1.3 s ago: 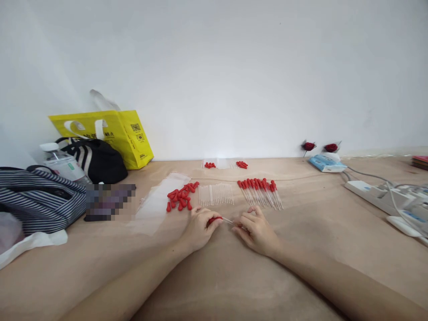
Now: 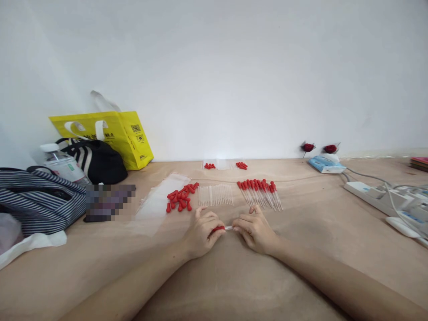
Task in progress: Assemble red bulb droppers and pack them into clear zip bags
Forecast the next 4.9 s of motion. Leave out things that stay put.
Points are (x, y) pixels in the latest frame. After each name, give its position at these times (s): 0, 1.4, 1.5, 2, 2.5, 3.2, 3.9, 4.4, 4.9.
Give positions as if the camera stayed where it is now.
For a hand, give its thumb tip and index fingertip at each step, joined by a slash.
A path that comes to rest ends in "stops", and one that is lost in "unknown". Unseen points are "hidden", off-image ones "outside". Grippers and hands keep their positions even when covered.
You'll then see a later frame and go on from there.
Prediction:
red rubber bulb: (217, 229) (241, 186) stops
clear glass dropper tube: (230, 228) (247, 196) (245, 193) hidden hidden hidden hidden hidden hidden
red rubber bulb: hidden hidden hidden hidden hidden (189, 195) (219, 227) (220, 220) (217, 218)
clear glass dropper tube: hidden hidden hidden hidden hidden (234, 191) (242, 215) (235, 220) (229, 222)
left hand: (223, 229)/(223, 233) (208, 214)/(207, 200) (208, 214)/(208, 202) (203, 211)/(202, 205) (188, 198)/(187, 197) (190, 197)/(192, 196) (216, 230)/(220, 222) (221, 221)/(225, 224) (220, 219)/(221, 223)
right hand: (237, 226)/(233, 231) (248, 197)/(246, 193) (247, 194)/(246, 190) (244, 191)/(244, 191) (234, 192)/(237, 196) (235, 192)/(238, 193) (249, 218)/(244, 220) (242, 224)/(237, 226) (236, 228)/(231, 230)

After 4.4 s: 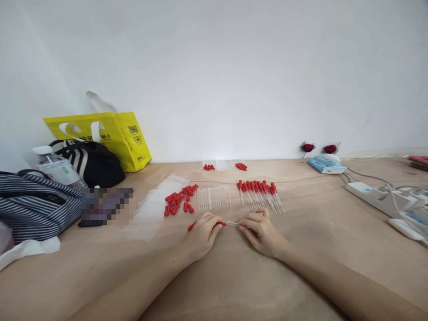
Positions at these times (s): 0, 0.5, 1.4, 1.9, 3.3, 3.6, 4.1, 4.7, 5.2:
red rubber bulb: (220, 224) (216, 222) (219, 230) (218, 231) (263, 183) hidden hidden hidden hidden
red rubber bulb: (191, 226) (191, 226) (191, 226) (191, 226) (193, 224) (202, 221) (204, 221) (211, 218) (216, 222)
clear glass dropper tube: hidden hidden hidden hidden hidden hidden (229, 196) (237, 202) (230, 222)
left hand: (221, 224)/(225, 228) (220, 223)/(221, 226) (224, 231)/(223, 237) (226, 231)/(227, 235) (195, 222)/(195, 219) (204, 222)/(206, 216) (206, 222)/(207, 224) (212, 221)/(216, 219) (219, 225)/(222, 225)
right hand: (243, 227)/(238, 229) (237, 232)/(231, 233) (237, 230)/(233, 235) (236, 228)/(233, 233) (265, 190)/(262, 190) (255, 191)/(254, 192) (231, 194)/(232, 197) (245, 205)/(239, 204) (239, 226)/(233, 227)

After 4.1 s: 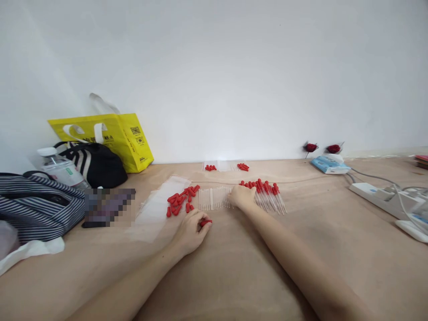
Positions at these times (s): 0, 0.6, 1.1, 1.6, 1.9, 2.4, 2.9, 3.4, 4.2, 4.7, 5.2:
red rubber bulb: (206, 222) (213, 219) (219, 223) (218, 224) (219, 227) (220, 231) (221, 233) (221, 230) (235, 192) (234, 186) (235, 186)
clear glass dropper tube: (231, 196) (240, 203) (233, 223) (232, 225) (231, 228) (232, 232) (232, 233) (233, 229) (243, 201) hidden hidden
left hand: (208, 223)/(209, 225) (214, 222)/(219, 220) (221, 225)/(224, 226) (222, 225)/(225, 223) (223, 227)/(225, 229) (224, 232)/(227, 234) (226, 234)/(228, 237) (225, 235)/(224, 230) (214, 222)/(215, 204) (213, 222)/(214, 220) (190, 208)/(187, 203)
right hand: (233, 195)/(234, 198) (247, 206)/(242, 205) (241, 228)/(236, 228) (238, 231)/(233, 231) (237, 235)/(233, 234) (238, 232)/(235, 236) (234, 233)/(236, 240) (237, 231)/(235, 233) (246, 205)/(240, 197) (237, 196)/(235, 192) (229, 194)/(233, 198)

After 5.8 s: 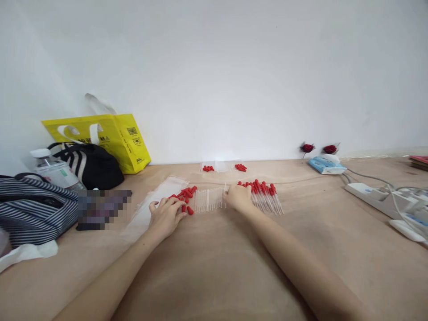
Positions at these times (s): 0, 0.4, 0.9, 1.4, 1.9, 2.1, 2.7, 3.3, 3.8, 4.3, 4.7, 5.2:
red rubber bulb: hidden (180, 207) (218, 232) (220, 228) (217, 226) (216, 229) (220, 238) (219, 232) (234, 187) stops
clear glass dropper tube: (226, 194) (250, 204) (238, 220) (234, 225) (229, 228) (229, 230) (231, 237) (230, 234) (237, 196) (236, 197) (235, 198) (233, 200)
red rubber bulb: hidden (190, 211) (190, 211) (190, 211) (190, 211) (190, 211) (190, 211) (190, 211) (190, 211) (189, 211) (194, 210) (210, 228)
clear glass dropper tube: hidden hidden hidden hidden hidden hidden hidden hidden hidden hidden (224, 197) (234, 211)
left hand: (184, 212)/(187, 207) (187, 210)/(188, 207) (221, 232)/(224, 228) (220, 229)/(225, 230) (220, 227)/(222, 229) (220, 230)/(222, 233) (225, 238)/(227, 243) (221, 233)/(222, 236) (187, 207)/(189, 209) (193, 215)/(191, 213) (192, 214)/(195, 209) (212, 232)/(215, 225)
right hand: (227, 192)/(230, 196) (254, 211)/(248, 206) (246, 224)/(238, 223) (243, 228)/(238, 230) (238, 236)/(232, 235) (241, 232)/(231, 234) (237, 236)/(232, 239) (236, 237)/(234, 236) (238, 195)/(238, 192) (232, 196)/(233, 193) (227, 197)/(229, 199) (242, 212)/(243, 213)

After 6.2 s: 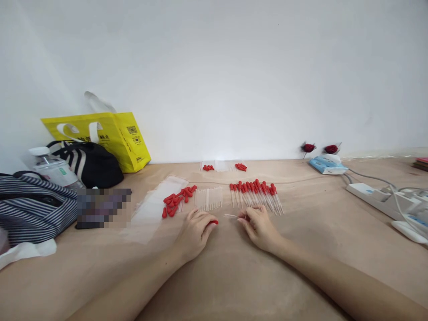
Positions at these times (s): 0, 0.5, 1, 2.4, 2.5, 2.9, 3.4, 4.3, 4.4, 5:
red rubber bulb: (214, 222) (215, 224) (217, 231) (220, 217) (230, 194) (233, 186) hidden hidden hidden hidden
clear glass dropper tube: (233, 216) (230, 225) (229, 230) (233, 222) (239, 203) (236, 194) hidden hidden hidden hidden
red rubber bulb: hidden hidden hidden hidden hidden hidden (182, 202) (219, 230) (219, 230) (218, 224)
clear glass dropper tube: hidden hidden hidden hidden hidden hidden (221, 199) (234, 217) (238, 223) (236, 227)
left hand: (214, 223)/(218, 225) (219, 226)/(221, 227) (220, 229)/(221, 234) (215, 224)/(219, 211) (208, 216)/(206, 202) (183, 204)/(179, 200) (187, 200)/(184, 203) (216, 236)/(216, 233) (221, 237)/(219, 229) (218, 226)/(222, 226)
right hand: (242, 219)/(241, 222) (239, 228)/(231, 227) (240, 232)/(229, 232) (239, 225)/(237, 225) (242, 209)/(240, 208) (237, 194)/(238, 189) (224, 196)/(227, 200) (244, 222)/(247, 224) (250, 226)/(251, 227) (244, 225)/(242, 226)

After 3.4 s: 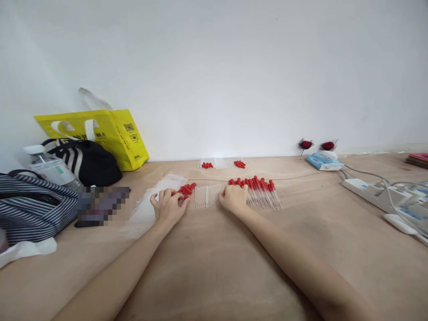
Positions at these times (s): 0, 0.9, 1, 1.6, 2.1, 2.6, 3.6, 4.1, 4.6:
red rubber bulb: (181, 200) (219, 226) (219, 226) (218, 220) (220, 220) (217, 223) (220, 234) (221, 222) (243, 185)
clear glass dropper tube: (220, 196) (233, 214) (237, 219) (236, 223) (233, 220) (229, 225) (231, 232) (231, 223) hidden
left hand: (187, 198)/(183, 200) (216, 232)/(215, 229) (220, 232)/(218, 225) (218, 222)/(222, 222) (220, 224)/(224, 222) (219, 223)/(221, 226) (226, 232)/(225, 236) (221, 223)/(223, 222) (208, 215)/(208, 206)
right hand: (223, 193)/(226, 197) (243, 218)/(246, 220) (249, 221)/(250, 223) (243, 221)/(241, 222) (241, 221)/(240, 224) (238, 229)/(236, 232) (239, 229)/(236, 235) (237, 226)/(233, 226) (242, 189)/(242, 188)

